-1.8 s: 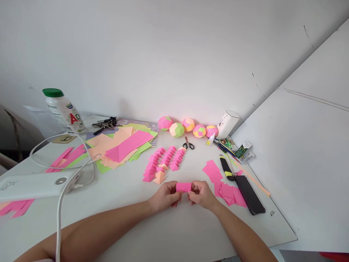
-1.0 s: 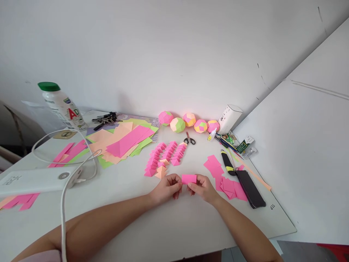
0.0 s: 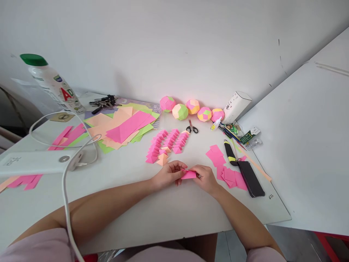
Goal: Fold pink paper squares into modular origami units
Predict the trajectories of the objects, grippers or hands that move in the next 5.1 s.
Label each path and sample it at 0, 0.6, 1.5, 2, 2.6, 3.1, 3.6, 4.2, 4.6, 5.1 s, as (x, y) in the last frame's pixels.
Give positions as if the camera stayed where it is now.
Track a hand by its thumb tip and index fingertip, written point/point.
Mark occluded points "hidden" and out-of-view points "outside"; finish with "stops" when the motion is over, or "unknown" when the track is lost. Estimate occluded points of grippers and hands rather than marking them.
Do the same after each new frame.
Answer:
pink paper square: (189, 175) (186, 168) (188, 167) (188, 167) (188, 168) (186, 169) (187, 173) (185, 169) (187, 171) (188, 167)
left hand: (188, 171)/(186, 169) (186, 165)/(182, 172) (188, 173)/(184, 176) (188, 173)/(181, 176) (187, 171)/(185, 173) (188, 174)/(186, 177) (187, 180)/(187, 180) (187, 173)/(181, 179) (187, 177)/(186, 178) (188, 170)/(179, 167)
right hand: (194, 173)/(189, 175) (187, 176)/(186, 178) (189, 171)/(190, 174) (189, 172)/(191, 174) (189, 169)/(188, 172) (188, 171)/(189, 176) (188, 178)/(187, 177) (196, 169)/(196, 170) (189, 175)/(186, 175) (189, 173)/(189, 173)

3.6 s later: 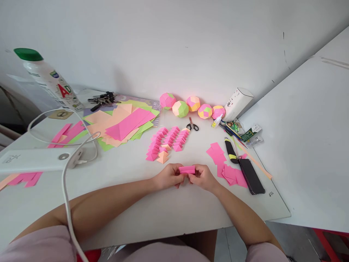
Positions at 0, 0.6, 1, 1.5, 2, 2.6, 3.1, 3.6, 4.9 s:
pink paper square: (187, 170) (186, 166) (187, 168) (189, 165) (189, 162) (188, 169) (190, 176) (188, 173) (189, 172)
left hand: (187, 177)/(188, 177) (187, 171)/(182, 176) (188, 175)/(186, 176) (189, 167)/(180, 165) (187, 165)/(184, 163) (189, 170)/(182, 169) (188, 174)/(194, 166) (187, 172)/(193, 166) (187, 171)/(195, 169)
right hand: (189, 176)/(187, 175) (196, 166)/(197, 168) (189, 173)/(187, 173) (190, 171)/(189, 171) (196, 169)/(194, 163) (190, 169)/(195, 174) (188, 173)/(195, 177) (189, 171)/(190, 174) (190, 169)/(191, 170)

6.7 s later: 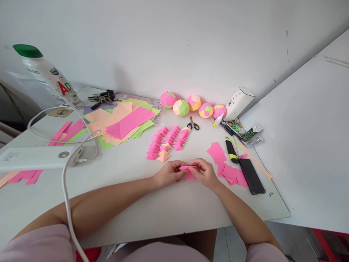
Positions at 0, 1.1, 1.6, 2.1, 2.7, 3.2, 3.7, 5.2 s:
left hand: (189, 171)/(190, 170) (189, 169)/(187, 170) (188, 168)/(187, 169) (188, 169)/(186, 170) (186, 167)/(183, 169) (187, 170)/(185, 173) (185, 167)/(183, 170) (185, 161)/(182, 162)
right hand: (191, 168)/(190, 166) (190, 169)/(188, 170) (190, 169)/(186, 166) (190, 170)/(187, 170) (191, 169)/(189, 169) (189, 171)/(188, 174) (196, 168)/(197, 171) (191, 166)/(193, 167)

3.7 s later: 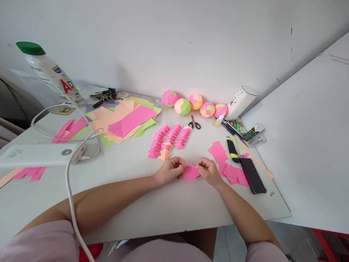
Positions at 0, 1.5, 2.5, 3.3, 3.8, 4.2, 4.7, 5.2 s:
left hand: (187, 166)/(184, 168) (187, 160)/(183, 161) (189, 166)/(186, 160) (188, 168)/(190, 161) (189, 167)/(191, 166) (189, 168)/(192, 169) (189, 169)/(191, 171) (189, 169)/(190, 173)
right hand: (197, 167)/(198, 169) (193, 165)/(195, 166) (190, 170)/(190, 159) (192, 166)/(193, 169) stops

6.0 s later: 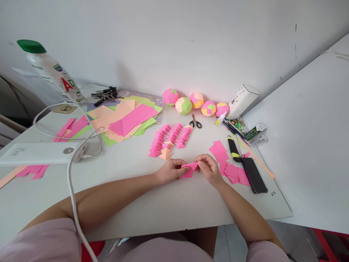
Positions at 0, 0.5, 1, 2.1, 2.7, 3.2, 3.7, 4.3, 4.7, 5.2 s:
pink paper square: (189, 170) (189, 172) (189, 174) (188, 172) (187, 178) (188, 173) (188, 170) (193, 164) (189, 170) (191, 161)
left hand: (190, 168)/(189, 173) (191, 168)/(190, 171) (191, 168)/(189, 175) (187, 162)/(183, 164) (189, 172)/(186, 172) (190, 167)/(186, 169) (188, 162)/(184, 166) (190, 163)/(185, 166) (191, 164)/(186, 167) (189, 159)/(185, 165)
right hand: (199, 162)/(197, 162) (194, 167)/(191, 167) (193, 168)/(191, 170) (194, 167)/(194, 170) (191, 171)/(191, 175) (196, 167)/(196, 170) (197, 163)/(197, 167) (197, 162)/(199, 165) (192, 167)/(195, 169) (194, 165)/(196, 165)

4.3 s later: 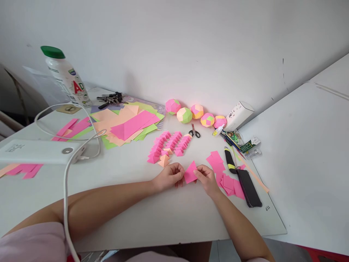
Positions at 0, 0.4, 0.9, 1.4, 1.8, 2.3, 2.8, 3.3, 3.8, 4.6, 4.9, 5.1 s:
pink paper square: (190, 172) (187, 179) (189, 170) (185, 172) (186, 174) (186, 171) (187, 171) stops
left hand: (188, 172)/(182, 175) (189, 172)/(184, 175) (188, 167)/(183, 173) (187, 169)/(190, 172) (186, 175)/(187, 176) (187, 168)/(186, 175) (187, 169)/(187, 177) (190, 177)/(190, 177) (189, 176)/(187, 176) stops
right hand: (195, 171)/(196, 174) (190, 176)/(192, 178) (192, 174)/(193, 174) (191, 178)/(185, 177) (189, 180)/(187, 166) (187, 182)/(186, 171) (190, 177)/(187, 179) (191, 175)/(190, 179) (190, 175)/(188, 176) (190, 176)/(190, 175) (190, 175)/(191, 172) (190, 175)/(191, 169)

